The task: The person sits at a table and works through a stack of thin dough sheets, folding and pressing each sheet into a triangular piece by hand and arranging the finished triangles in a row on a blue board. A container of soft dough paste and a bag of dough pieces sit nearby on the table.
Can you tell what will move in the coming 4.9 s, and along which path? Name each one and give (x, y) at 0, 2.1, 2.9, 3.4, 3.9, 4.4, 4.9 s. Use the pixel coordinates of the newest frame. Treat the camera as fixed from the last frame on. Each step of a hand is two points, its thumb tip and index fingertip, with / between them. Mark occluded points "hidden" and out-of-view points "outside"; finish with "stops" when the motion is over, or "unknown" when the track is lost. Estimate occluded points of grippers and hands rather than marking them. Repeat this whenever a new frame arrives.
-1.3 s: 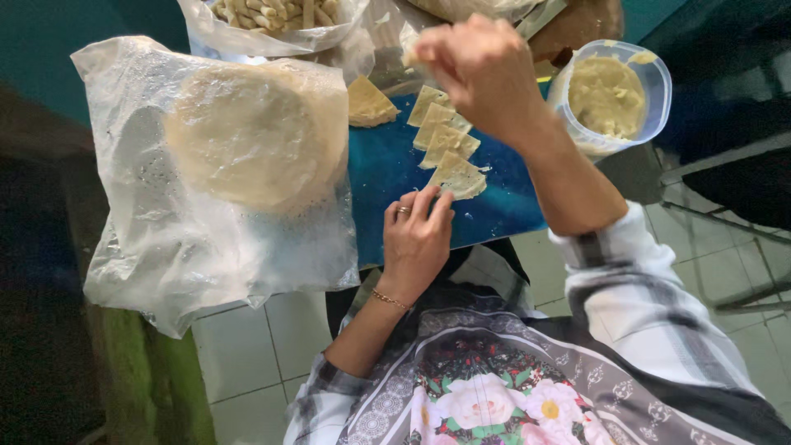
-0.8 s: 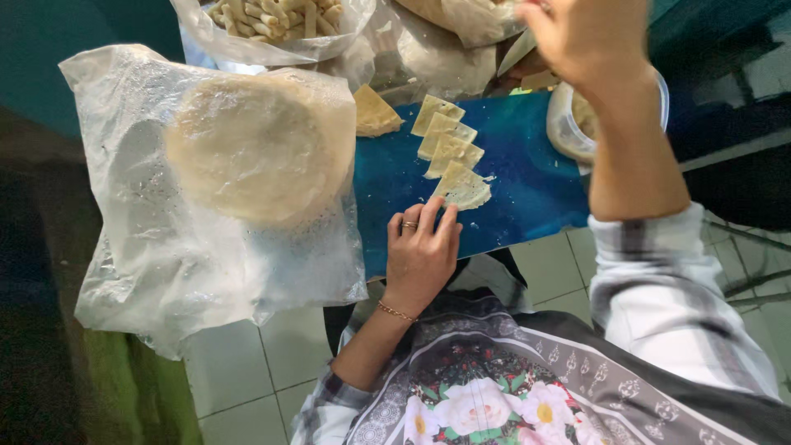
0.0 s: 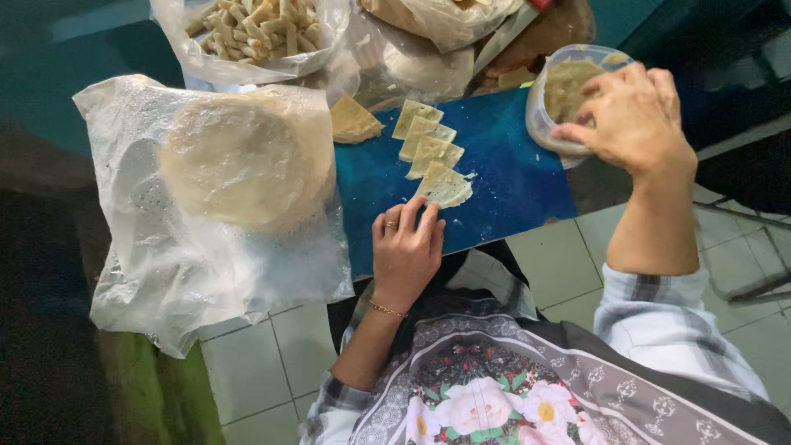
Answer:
small pale plastic spoon: hidden hidden (460, 176) (472, 33) hidden hidden hidden
left hand: (440, 222)/(434, 205) (433, 222)/(430, 209) (433, 215)/(440, 192) (439, 214)/(443, 188) (424, 204)/(414, 197) (426, 200)/(418, 200) (440, 208)/(439, 196)
right hand: (561, 143)/(585, 125) outside (473, 168)/(474, 165) (497, 28)/(492, 33) (463, 32)/(466, 31) (462, 190)/(468, 186) (457, 210)/(454, 189)

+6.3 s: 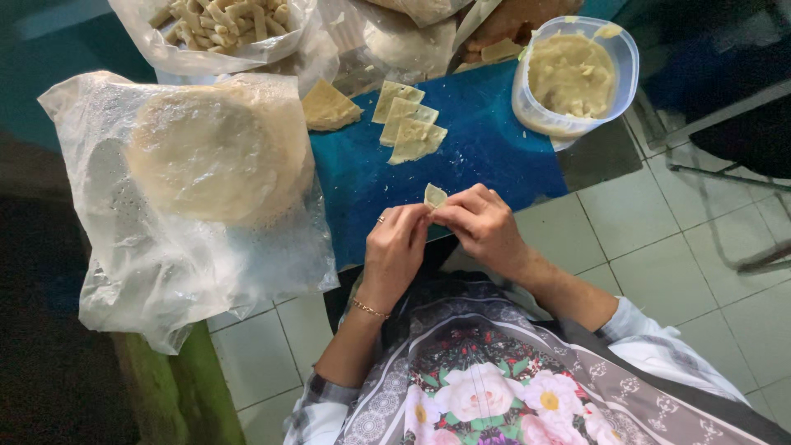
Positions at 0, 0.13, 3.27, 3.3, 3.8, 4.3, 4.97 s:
small pale plastic spoon: hidden hidden hidden hidden hidden outside (425, 122)
left hand: (429, 218)/(426, 211) (434, 223)/(431, 214) (411, 187)/(411, 156) (411, 187)/(412, 156) (412, 186)/(412, 157) (406, 184)/(406, 159) (404, 164)/(415, 134)

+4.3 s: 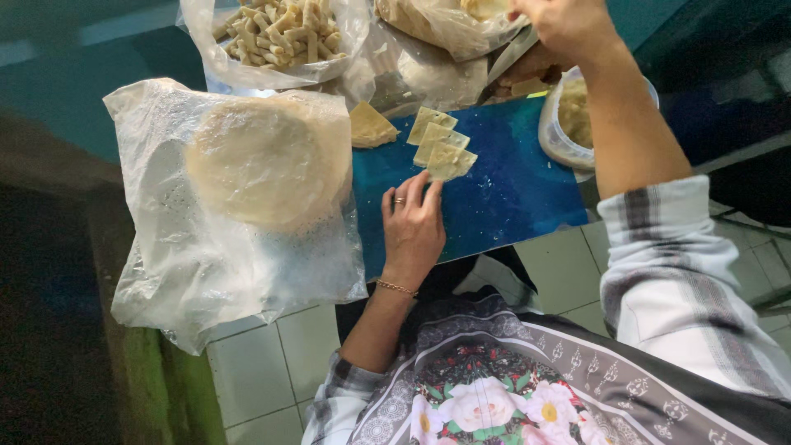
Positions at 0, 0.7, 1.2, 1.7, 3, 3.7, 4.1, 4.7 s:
triangular dough wrapper: (450, 162) (450, 162) (450, 162) (450, 162) (454, 196) (453, 210) (452, 210) (448, 204)
small pale plastic spoon: (494, 7) (459, 150) (467, 131) outside hidden hidden hidden hidden
left hand: (435, 207)/(438, 183) (435, 188)/(447, 160) (425, 189)/(420, 180) (431, 173)/(417, 169) (437, 199)/(433, 190) (452, 228)/(447, 212) (446, 229)/(446, 223) (447, 217)/(445, 214)
right hand: (516, 8)/(519, 12) (482, 146)/(478, 140) (489, 119)/(492, 117) outside (469, 191)/(472, 178) (469, 224)/(470, 199) (462, 218)/(466, 210) (453, 214)/(458, 208)

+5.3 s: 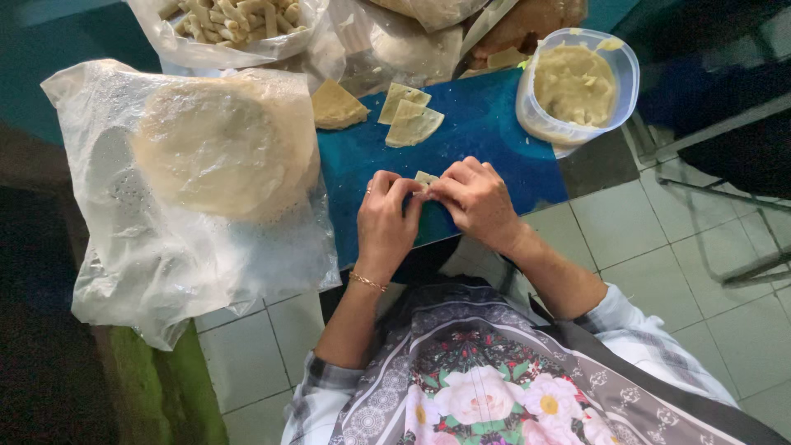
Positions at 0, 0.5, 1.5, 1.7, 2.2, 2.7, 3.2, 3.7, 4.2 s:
triangular dough wrapper: (424, 184) (426, 182) (434, 182) (423, 180) (418, 169) hidden hidden hidden hidden
triangular dough wrapper: (413, 125) (413, 125) (413, 125) (413, 125) (413, 125) (413, 125) (417, 115) (429, 170) (432, 177)
left hand: (423, 195)/(417, 191) (422, 189)/(419, 188) (422, 189)/(423, 186) (422, 186)/(418, 174) (396, 177)/(399, 159) (387, 149)/(381, 144) (403, 129)/(381, 123) (410, 176)/(401, 171) (414, 191)/(408, 185)
right hand: (435, 198)/(435, 193) (434, 200)/(434, 190) (444, 185)/(430, 176) (436, 189)/(435, 182) (432, 188)/(421, 164) unknown

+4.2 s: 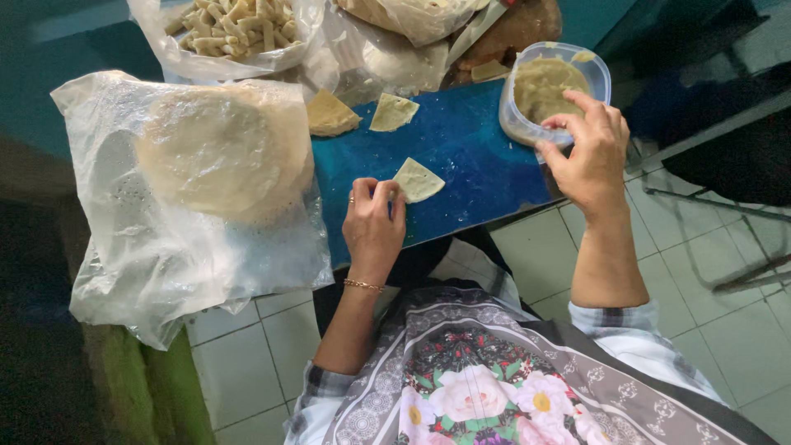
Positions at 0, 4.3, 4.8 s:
small pale plastic spoon: hidden outside (432, 171)
right hand: (539, 147)/(545, 129) outside (451, 160)/(445, 157)

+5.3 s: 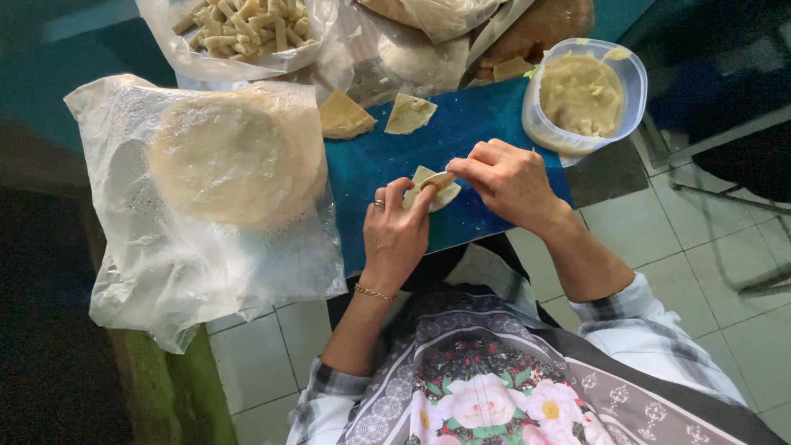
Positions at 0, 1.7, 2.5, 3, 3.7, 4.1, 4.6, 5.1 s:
triangular dough wrapper: (434, 192) (434, 192) (429, 192) (428, 191) (425, 184) (424, 179) (426, 179) (432, 194)
left hand: (421, 210)/(430, 187) (410, 212)/(396, 202) (412, 204)/(399, 203) (413, 196)/(402, 199) (418, 215)/(428, 199) (423, 191)/(417, 191) (423, 198)/(425, 193) (427, 210)/(430, 203)
right hand: (463, 175)/(452, 166) (449, 2)/(449, 3) (450, 189)/(460, 185) (446, 193)/(452, 174) (439, 217)/(432, 195) (432, 195)/(435, 188) (441, 202)/(431, 189) (438, 206)/(446, 200)

